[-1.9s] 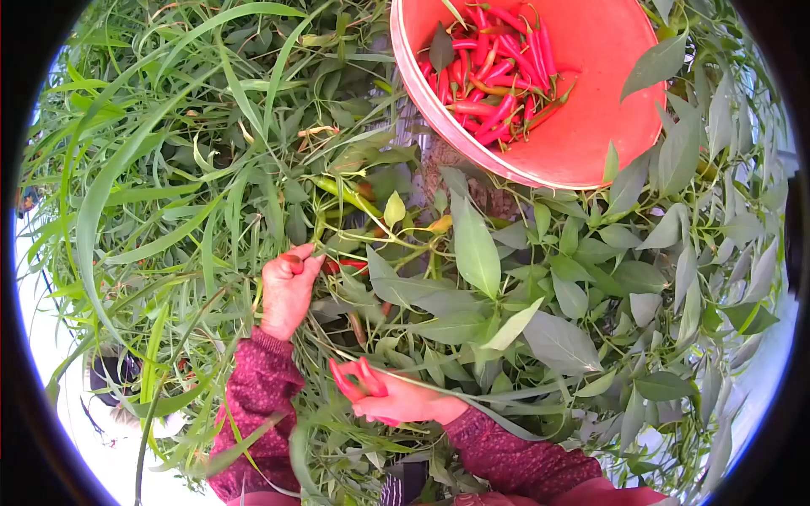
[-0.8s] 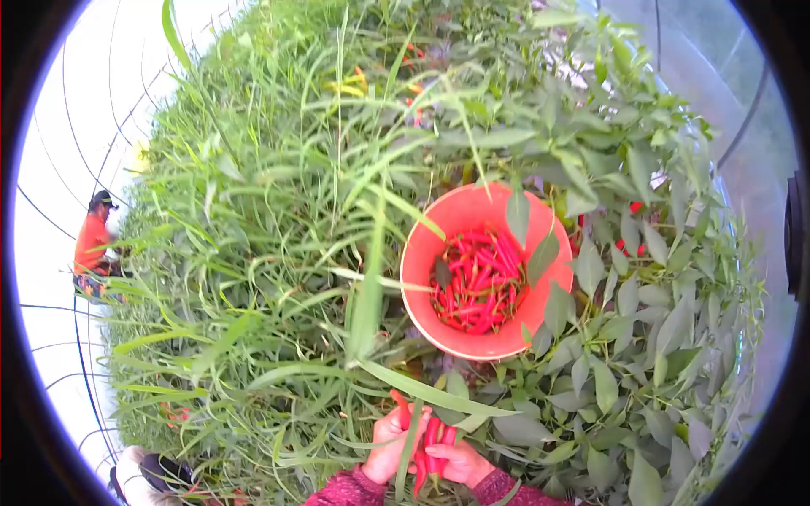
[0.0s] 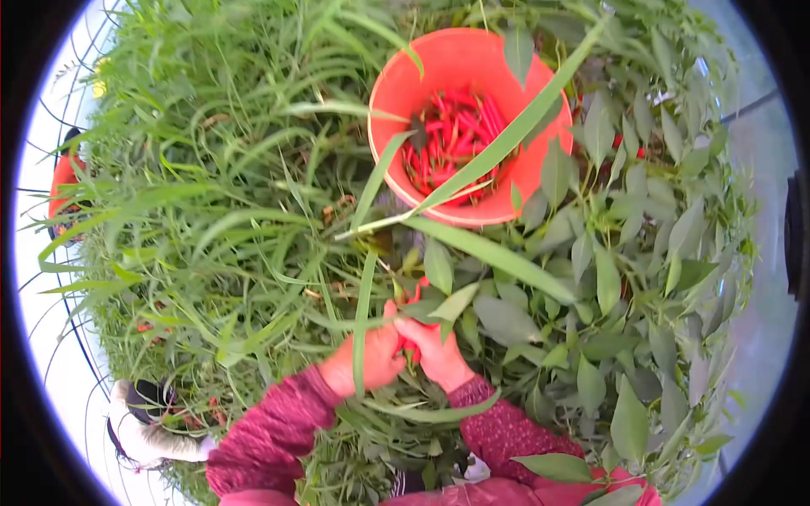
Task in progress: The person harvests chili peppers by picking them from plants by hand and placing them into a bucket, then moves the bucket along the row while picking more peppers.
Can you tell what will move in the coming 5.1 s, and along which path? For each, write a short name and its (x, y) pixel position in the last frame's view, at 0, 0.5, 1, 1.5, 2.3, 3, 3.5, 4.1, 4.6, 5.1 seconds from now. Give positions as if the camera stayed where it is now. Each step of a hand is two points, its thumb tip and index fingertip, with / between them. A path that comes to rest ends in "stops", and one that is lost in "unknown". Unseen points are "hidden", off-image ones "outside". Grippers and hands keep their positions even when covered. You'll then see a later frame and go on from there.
bunch of red chili peppers: (413, 331) (414, 328) (404, 327) (391, 294) hidden hidden hidden hidden hidden hidden
left hand: (405, 351)/(398, 306) (271, 210)/(268, 170) (260, 315)/(253, 300) (282, 313)/(269, 287) (405, 340)/(398, 326) (403, 346)/(402, 322) (555, 288)/(555, 260) (510, 284)/(519, 265) (601, 264)/(621, 239) (570, 277)/(575, 272)
right hand: (402, 322)/(403, 302) (415, 318)/(416, 291) (407, 318)/(399, 311) (390, 286)/(384, 251) (515, 349)/(506, 328) (551, 352)/(539, 343) (627, 313)/(630, 287) (650, 326)/(654, 295) (634, 374)/(630, 353) (647, 369)/(641, 351)

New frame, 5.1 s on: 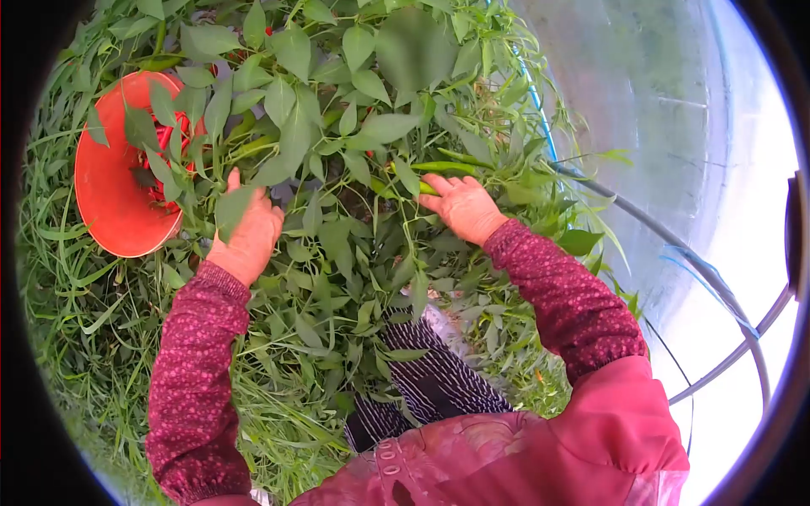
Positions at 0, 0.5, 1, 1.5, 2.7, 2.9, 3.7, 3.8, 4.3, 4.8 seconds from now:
small red chili pepper: hidden hidden hidden hidden hidden hidden hidden hidden (356, 106) (106, 255)
left hand: (257, 214)/(263, 203) (253, 200)/(258, 195) (262, 145)/(231, 107) (332, 229)/(322, 219) (352, 270)/(347, 249) (351, 270)/(345, 248) (337, 273)/(331, 251) (330, 276)/(327, 254) (322, 289)/(308, 255) (297, 323)/(283, 293)
right hand: (444, 212)/(423, 199) (443, 196)/(424, 174) (444, 222)/(424, 205) (444, 230)/(426, 213) (371, 105)/(372, 101) (372, 101)/(369, 94) (373, 110)/(379, 98) (376, 117)/(382, 107) (362, 135)/(369, 140) (126, 267)/(126, 230)

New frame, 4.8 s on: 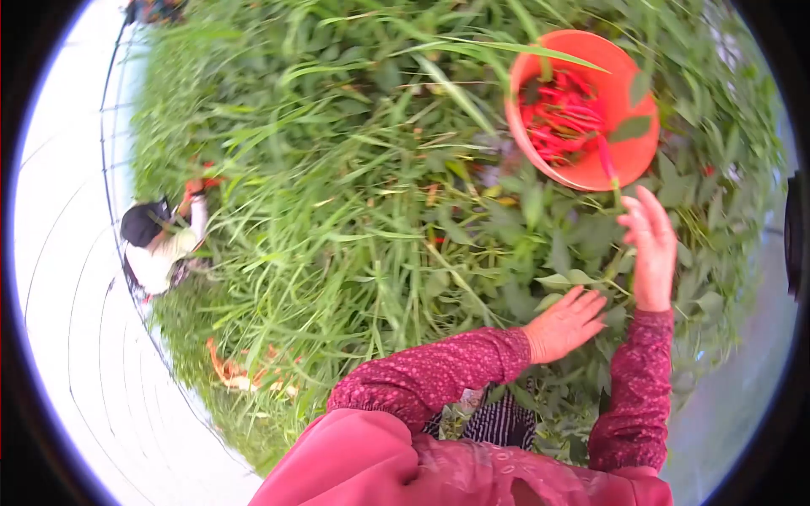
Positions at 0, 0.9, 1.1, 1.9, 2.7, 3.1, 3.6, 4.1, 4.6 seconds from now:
left hand: (580, 335)/(598, 317) (360, 391)/(359, 381) (352, 403)/(352, 394) (326, 396)/(330, 391) (343, 405)/(346, 399) (341, 397)/(346, 393) (229, 393)/(228, 383) (261, 396)/(260, 392) (278, 391)/(278, 390)
right hand: (640, 218)/(640, 194) (458, 353)/(457, 347) (452, 371)/(450, 363) (494, 447)/(497, 438) (527, 399)/(529, 387) (537, 410)/(537, 396) (563, 374)/(565, 367) (537, 362)/(544, 356) unknown

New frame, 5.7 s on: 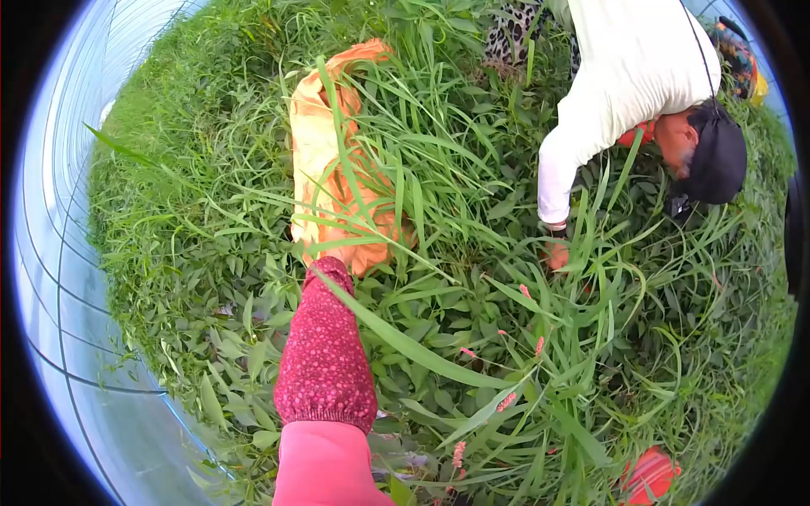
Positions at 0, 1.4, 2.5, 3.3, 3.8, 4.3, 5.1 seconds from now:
orange sack: (339, 171) hidden hidden hidden hidden (675, 495) hidden

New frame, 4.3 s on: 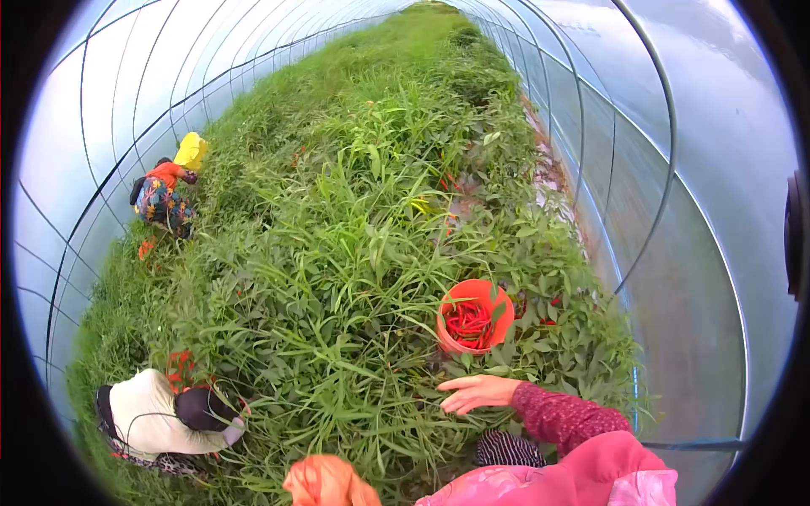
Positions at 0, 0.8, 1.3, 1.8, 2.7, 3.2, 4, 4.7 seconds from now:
orange sack: (329, 484) outside (402, 92) hidden hidden hidden hidden hidden
left hand: outside (415, 157)/(410, 155) (385, 364)/(384, 364) (408, 431)/(406, 427) (423, 346)/(426, 345) (428, 395)/(421, 381) (411, 391)/(408, 394) (397, 397)/(394, 401)
right hand: (459, 396)/(444, 395) (547, 378)/(541, 379) (516, 397)/(512, 399) (507, 364)/(503, 361) (525, 376)/(519, 370) (505, 361)/(498, 355) (452, 393)/(445, 389) (448, 379)/(445, 379)

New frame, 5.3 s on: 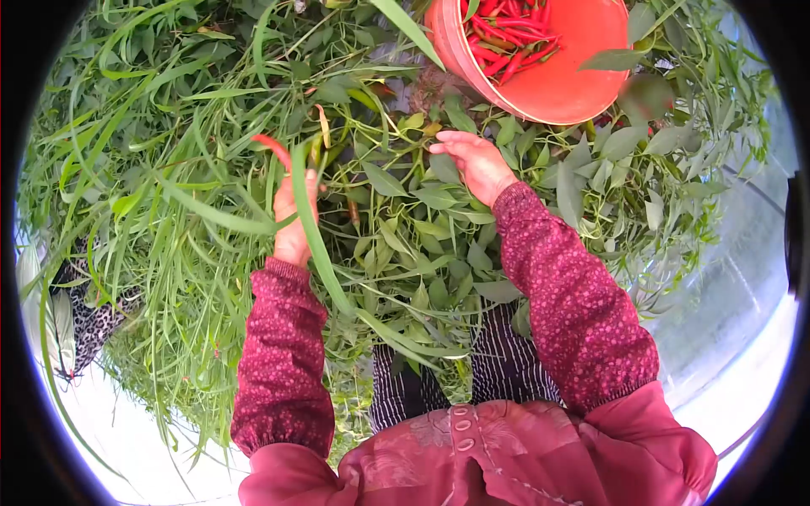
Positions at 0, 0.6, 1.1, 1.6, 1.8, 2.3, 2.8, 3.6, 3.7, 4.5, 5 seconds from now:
orange plastic bucket: (532, 51) (532, 51) (532, 51) (532, 51) (532, 51) (533, 38) (530, 41) (502, 59) (507, 57) (497, 57) (469, 54)
long curved red chili pepper: (277, 151) (441, 127) hidden hidden hidden hidden hidden hidden hidden hidden hidden
left hand: (317, 173)/(320, 176) (454, 196)/(456, 188) (640, 413)/(625, 391) (697, 416)/(704, 373) (697, 387)/(700, 364) (689, 444)/(694, 430) outside outside outside outside outside
right hand: (448, 144)/(440, 136) (441, 140)/(438, 130) (486, 104)/(462, 104) (555, 98)/(528, 86) (595, 75)/(570, 60) (622, 57)/(612, 45) (613, 59)/(624, 44) (597, 61)/(595, 61) (596, 64)/(598, 61) (598, 61)/(602, 62) (585, 74)/(590, 70)

